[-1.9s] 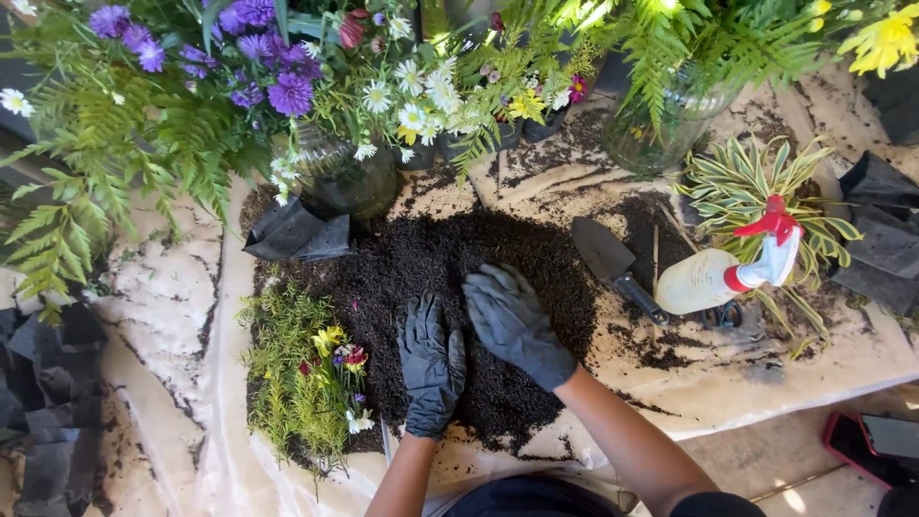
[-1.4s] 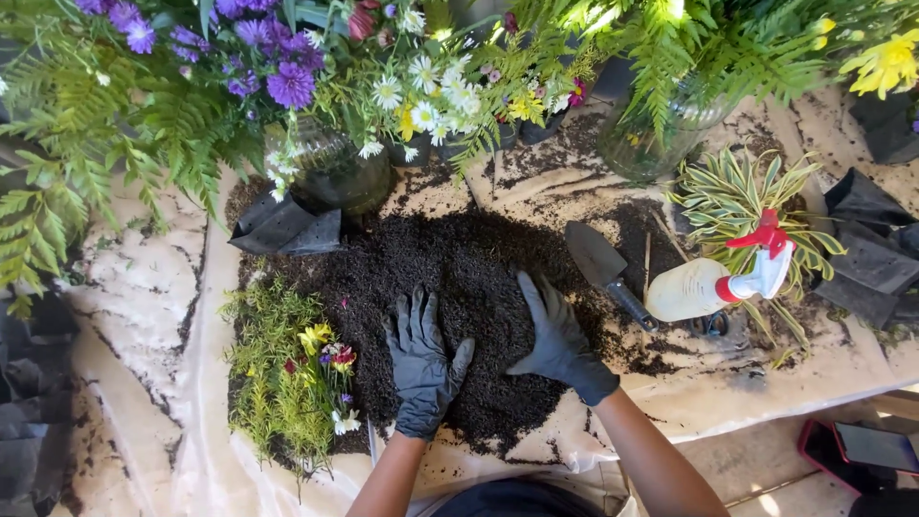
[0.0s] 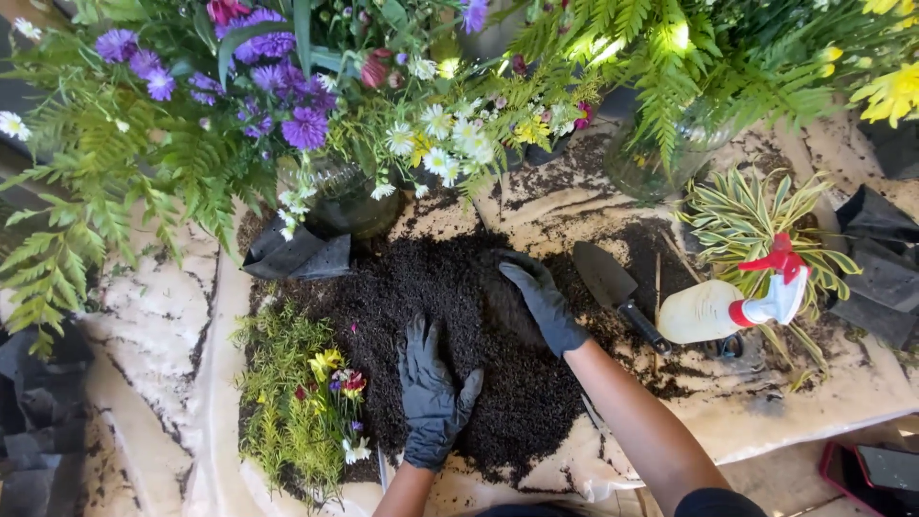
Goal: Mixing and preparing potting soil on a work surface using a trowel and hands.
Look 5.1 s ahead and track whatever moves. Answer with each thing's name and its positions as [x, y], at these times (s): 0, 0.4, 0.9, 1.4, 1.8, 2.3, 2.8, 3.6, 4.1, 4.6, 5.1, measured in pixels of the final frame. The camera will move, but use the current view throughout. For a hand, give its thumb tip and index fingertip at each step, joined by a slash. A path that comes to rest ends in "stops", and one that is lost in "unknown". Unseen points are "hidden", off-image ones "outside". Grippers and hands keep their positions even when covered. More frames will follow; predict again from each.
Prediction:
left hand: [479, 368]/[431, 325] [479, 371]/[425, 333] [490, 372]/[430, 328] [491, 373]/[434, 327] [493, 375]/[435, 327] [493, 374]/[437, 327] [485, 403]/[427, 310] [473, 330]/[470, 278] [509, 399]/[454, 307] [478, 395]/[457, 345] [485, 341]/[467, 287]
right hand: [520, 267]/[507, 253] [483, 226]/[464, 223] [484, 248]/[469, 237] [510, 235]/[490, 233] [527, 284]/[528, 263] [557, 297]/[540, 289] [519, 401]/[520, 282] [528, 298]/[517, 291] [553, 402]/[553, 288] [545, 342]/[540, 320] [546, 281]/[515, 267]

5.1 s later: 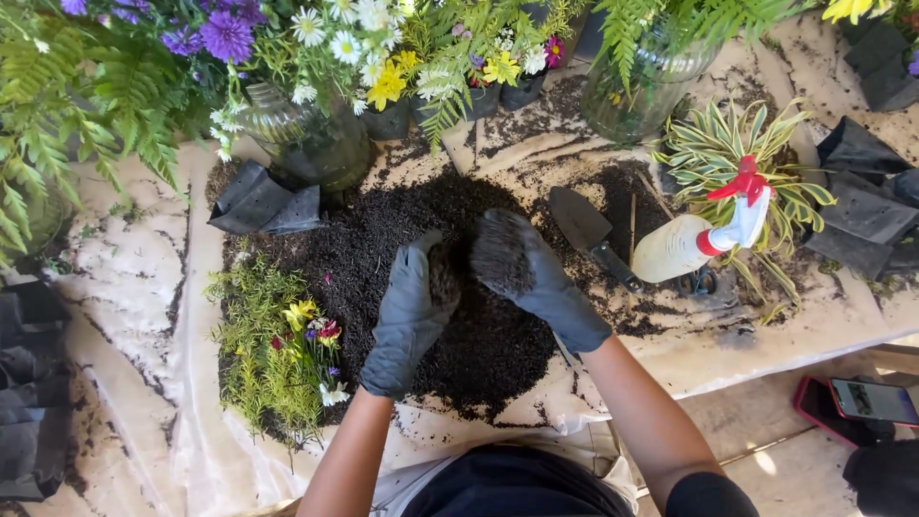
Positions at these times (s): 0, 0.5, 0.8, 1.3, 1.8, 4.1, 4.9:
pile of dark potting soil: [445, 284] [438, 282] [441, 282] [445, 285] [443, 288] [428, 276] [440, 282]
left hand: [454, 288]/[434, 234] [467, 393]/[426, 311] [476, 392]/[438, 324] [459, 363]/[435, 314] [446, 291]/[438, 246] [428, 326]/[402, 296] [398, 284]/[392, 254]
right hand: [517, 229]/[486, 217] [504, 374]/[526, 271] [484, 378]/[511, 293] [496, 331]/[514, 260] [476, 257]/[472, 211] [450, 182]/[427, 192] [472, 207]/[451, 202]

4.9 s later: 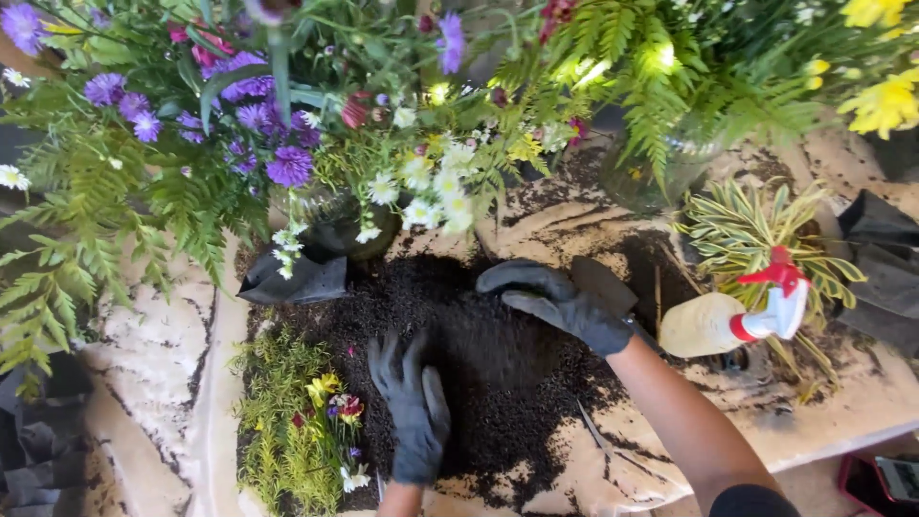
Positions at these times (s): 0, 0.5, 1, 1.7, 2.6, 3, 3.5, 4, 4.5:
pile of dark potting soil: [471, 368] [473, 360] [478, 362] [469, 352] [479, 379] [470, 354] [469, 349] [473, 371] [471, 367]
left hand: [427, 366]/[421, 334] [394, 275]/[401, 261] [422, 281]/[457, 264] [507, 449]/[452, 367] [492, 336]/[476, 302] [509, 482]/[455, 394] [482, 427]/[456, 386] [475, 372]/[465, 329] [455, 369]/[437, 334]
right hand: [505, 295]/[483, 288] [561, 321]/[570, 286] [540, 319]/[538, 284] [505, 453]/[526, 346] [549, 324]/[517, 299] [531, 476]/[542, 360] [510, 403]/[537, 349] [526, 348]/[517, 316] [460, 310]/[453, 296]

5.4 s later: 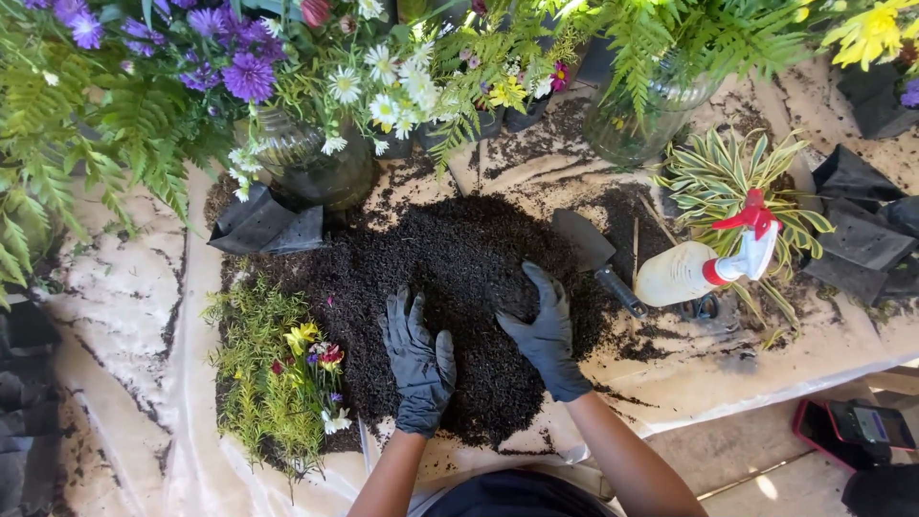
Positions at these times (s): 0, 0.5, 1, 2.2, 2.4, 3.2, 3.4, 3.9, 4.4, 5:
pile of dark potting soil: [457, 307] [454, 308] [461, 307] [459, 312] [458, 310] [452, 324] [453, 331] [461, 309] [462, 320] [465, 325]
left hand: [447, 333]/[421, 295] [470, 343]/[416, 295] [468, 368]/[450, 296] [449, 332]/[422, 294] [441, 337]/[407, 303] [441, 350]/[407, 316] [440, 343]/[409, 307] [441, 343]/[405, 307] [469, 363]/[433, 270] [463, 303]/[444, 234]
right hand: [496, 306]/[526, 257] [500, 336]/[510, 252] [481, 357]/[504, 285] [518, 211]/[489, 206] [481, 193]/[466, 182] [468, 200]/[460, 191] [443, 215]/[428, 205] [459, 267]/[451, 277] [491, 349]/[485, 245] [484, 308]/[486, 233]

